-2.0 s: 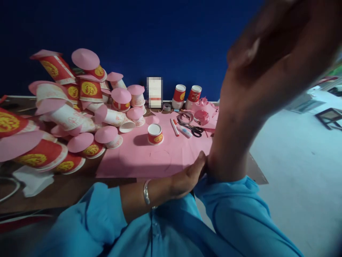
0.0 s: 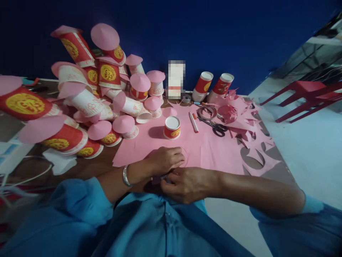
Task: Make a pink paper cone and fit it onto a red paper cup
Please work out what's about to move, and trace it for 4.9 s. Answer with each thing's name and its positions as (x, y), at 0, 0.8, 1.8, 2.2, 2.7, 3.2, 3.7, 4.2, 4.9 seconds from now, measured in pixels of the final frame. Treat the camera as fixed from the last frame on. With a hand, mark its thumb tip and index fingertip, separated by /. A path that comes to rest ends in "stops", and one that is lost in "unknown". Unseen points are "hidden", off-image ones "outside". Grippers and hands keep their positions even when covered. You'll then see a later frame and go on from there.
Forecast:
white and blue glue tube: (176, 167) (186, 136) (201, 118) (200, 113) (189, 116) (176, 134) (177, 133) (176, 130) (181, 126)
left hand: (181, 162)/(180, 165) (178, 144)/(175, 144) (169, 129)/(163, 126) (159, 131)/(162, 127) (161, 132)/(164, 116) (176, 138)/(170, 132) (178, 135)/(171, 129) (177, 133)/(171, 129) (179, 131)/(174, 125)
right hand: (166, 195)/(168, 192) (184, 139)/(183, 134) (201, 116)/(198, 120) (199, 114)/(200, 114) (190, 117)/(190, 119) (192, 130)/(176, 131) (195, 125)/(182, 149) (194, 130)/(184, 143) (187, 132)/(187, 126)

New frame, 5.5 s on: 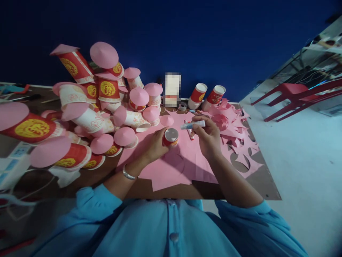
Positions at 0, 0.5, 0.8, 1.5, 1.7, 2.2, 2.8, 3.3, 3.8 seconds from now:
white and blue glue tube: (193, 125) (185, 125) (182, 124) (186, 129) (187, 130) (187, 134) (185, 141) (180, 145) (177, 148)
left hand: (173, 144)/(171, 129) (174, 145)/(170, 134) (174, 145)/(169, 134) (174, 146)/(169, 133) (174, 146)/(168, 134) stops
right hand: (192, 123)/(193, 120) (175, 125)/(181, 127) (174, 125)/(179, 126) (178, 128)/(183, 131) (180, 129)/(185, 132) (180, 134)/(183, 136) (179, 141)/(182, 140) (176, 147)/(176, 144) (173, 149)/(171, 143)

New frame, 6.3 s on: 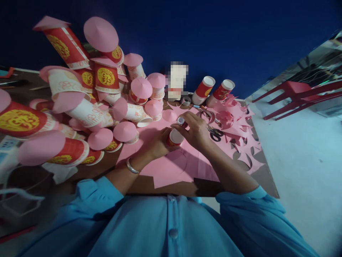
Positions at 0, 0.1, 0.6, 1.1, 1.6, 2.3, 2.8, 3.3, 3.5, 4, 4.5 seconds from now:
white and blue glue tube: (181, 121) (180, 120) (186, 121) (190, 120) (195, 130) (199, 136) (198, 139) (196, 143) (200, 144) (207, 144) (205, 144)
right hand: (172, 123)/(177, 123) (171, 122)/(176, 122) (176, 122)/(182, 123) (179, 121)/(186, 124) (188, 128)/(193, 131) (192, 136)/(194, 136) (192, 138)/(194, 138) (191, 143)/(193, 142) (197, 143)/(198, 143) (211, 141)/(207, 139) (210, 144)/(206, 143)

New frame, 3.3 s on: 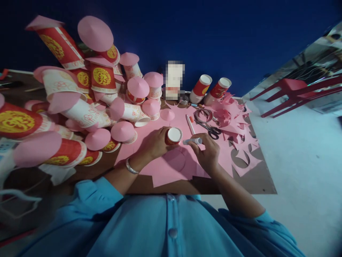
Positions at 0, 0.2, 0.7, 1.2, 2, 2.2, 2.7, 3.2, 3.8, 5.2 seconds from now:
white and blue glue tube: (193, 141) (199, 143) (216, 146) (221, 148) (193, 168) (192, 166) hidden hidden hidden (204, 125)
left hand: (179, 145)/(173, 132) (178, 145)/(171, 130) (176, 144)/(168, 122) (158, 150)/(159, 143) (182, 158)/(178, 149) (180, 155)/(177, 151) (181, 153)/(175, 148) (181, 156)/(176, 149) (166, 151)/(167, 135) (175, 144)/(173, 128)
right hand: (189, 141)/(191, 141) (195, 141)/(196, 141) (208, 139)/(205, 137) (207, 141)/(204, 141) (189, 151)/(184, 151) (188, 156)/(187, 155) (186, 156)/(186, 150) (187, 157)/(189, 154) (191, 154)/(191, 151) (207, 131)/(204, 128)

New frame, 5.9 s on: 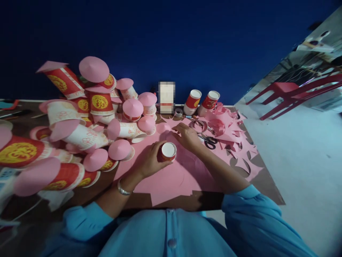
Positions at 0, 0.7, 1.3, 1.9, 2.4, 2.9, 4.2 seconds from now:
pink paper cone: (165, 129) (164, 130) (164, 130) (165, 130) (169, 126) (164, 136) (171, 151)
left hand: (171, 160)/(167, 142) (171, 159)/(165, 141) (162, 152)/(160, 142) (161, 149)/(159, 143) (161, 145)/(157, 139) (163, 141)/(156, 144) (166, 150)/(159, 155)
right hand: (173, 133)/(171, 130) (167, 125)/(165, 126) (164, 134)/(161, 125) (165, 133)/(162, 126) (170, 127)/(167, 120) (169, 142)/(165, 127) (177, 149)/(180, 154)

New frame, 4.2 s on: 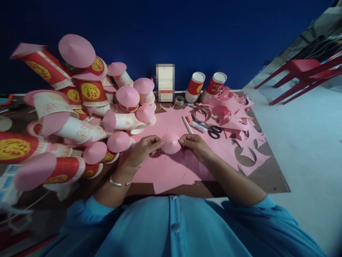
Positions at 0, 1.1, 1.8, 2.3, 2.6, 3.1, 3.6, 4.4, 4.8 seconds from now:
pink paper cone: (171, 143) (170, 143) (171, 143) (170, 145) (169, 146) (169, 148) stops
left hand: (165, 141)/(160, 146) (166, 142)/(158, 146) (166, 140)/(157, 147) (167, 135)/(160, 141) (170, 135)/(161, 139) (170, 139)/(161, 142) (168, 141)/(158, 146) stops
right hand: (178, 140)/(181, 145) (177, 141)/(181, 146) (177, 139)/(182, 145) (178, 139)/(181, 146) (176, 146)/(180, 148) (175, 146)/(180, 148) (173, 154)/(180, 154) stops

